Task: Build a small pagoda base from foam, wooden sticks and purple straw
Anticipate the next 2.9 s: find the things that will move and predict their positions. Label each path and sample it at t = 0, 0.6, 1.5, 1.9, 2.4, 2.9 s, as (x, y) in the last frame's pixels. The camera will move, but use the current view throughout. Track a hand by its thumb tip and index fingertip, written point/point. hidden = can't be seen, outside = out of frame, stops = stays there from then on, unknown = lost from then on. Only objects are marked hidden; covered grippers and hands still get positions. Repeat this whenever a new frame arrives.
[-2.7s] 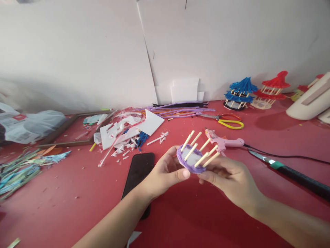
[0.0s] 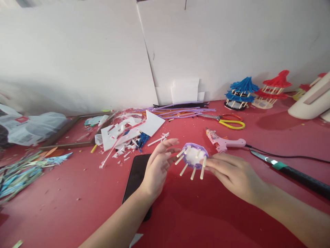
purple-rimmed foam pagoda base with wooden sticks: (194, 157) (193, 167) (195, 170) (191, 177) (189, 178) (190, 153)
left hand: (172, 152)/(178, 144) (173, 148)/(168, 141) (161, 141)/(161, 135) (182, 155)/(190, 151) (175, 153)/(196, 152) (196, 174)/(184, 145)
right hand: (211, 167)/(200, 166) (213, 172)/(202, 172) (216, 176)/(207, 179) (211, 182)/(200, 184) (208, 182)/(197, 181) (203, 166)/(196, 159)

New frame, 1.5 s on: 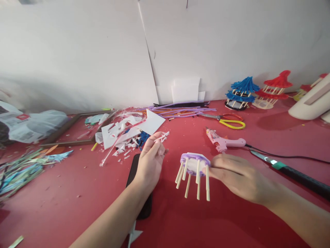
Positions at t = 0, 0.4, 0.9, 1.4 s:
purple-rimmed foam pagoda base with wooden sticks: (194, 168) (190, 175) (189, 176) (190, 152)
left hand: (161, 140)/(161, 134) (182, 153)/(189, 150) (175, 151)/(195, 151) (195, 173)/(184, 143)
right hand: (215, 175)/(206, 177) (211, 180)/(199, 182) (208, 180)/(196, 179) (202, 165)/(196, 158)

